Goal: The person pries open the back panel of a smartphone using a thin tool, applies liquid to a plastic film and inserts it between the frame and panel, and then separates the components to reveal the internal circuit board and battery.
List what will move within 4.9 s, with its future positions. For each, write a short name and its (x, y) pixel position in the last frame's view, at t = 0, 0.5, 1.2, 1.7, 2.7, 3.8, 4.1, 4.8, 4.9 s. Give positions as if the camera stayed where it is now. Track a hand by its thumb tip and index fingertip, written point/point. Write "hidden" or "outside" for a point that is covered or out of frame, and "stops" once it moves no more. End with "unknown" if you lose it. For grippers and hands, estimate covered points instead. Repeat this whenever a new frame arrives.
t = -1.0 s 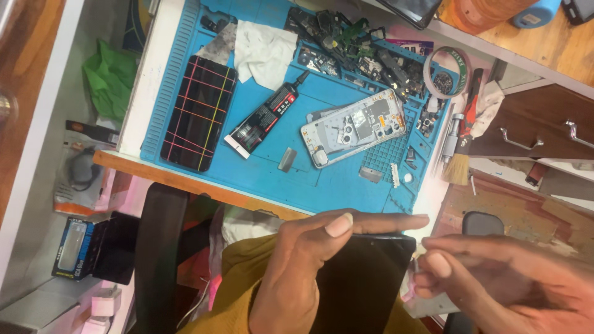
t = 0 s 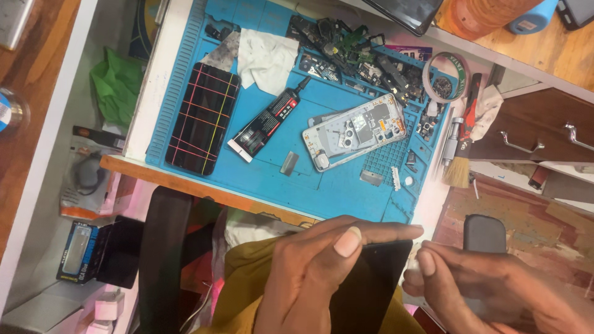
black smartphone with exposed circuit board and battery: (368, 293) (368, 294) (318, 279) (284, 284) (395, 207) (377, 205) (391, 222) (380, 202) (377, 205)
clear plastic film: (420, 293) (413, 292) (426, 225) (393, 192) stops
left hand: (347, 225)/(404, 239) (353, 225)/(403, 239) (286, 191)/(352, 206) (261, 191)/(276, 202) (311, 158)/(319, 143) (406, 240)/(424, 146) (417, 235)/(449, 167) (399, 235)/(411, 200) (395, 234)/(401, 202)
right hand: (428, 255)/(435, 253) (424, 244)/(428, 236) (447, 198)/(437, 186) (361, 301)/(331, 259) (376, 274)/(437, 194) (471, 248)/(470, 194) (490, 234)/(499, 223) (410, 209)/(442, 166) (397, 211)/(437, 164)

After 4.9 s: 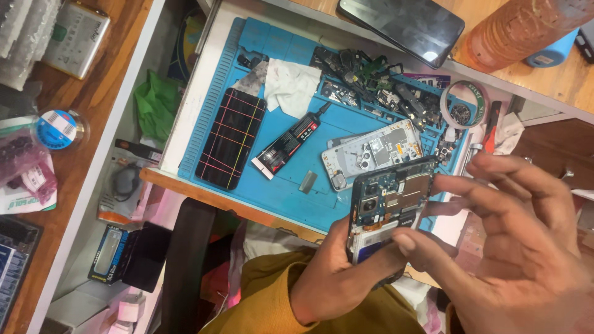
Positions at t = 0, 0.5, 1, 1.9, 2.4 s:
black smartphone with exposed circuit board and battery: (390, 221) (384, 225) (377, 216) (385, 222) (359, 253)
left hand: (405, 249)/(413, 219) (403, 245)/(413, 232) (398, 252)/(381, 167) (379, 248)/(288, 132) (339, 207)/(345, 162)
right hand: (407, 227)/(444, 185) (390, 225)/(421, 184) (411, 220)/(443, 171) (413, 251)/(420, 229) (419, 271)/(396, 254)

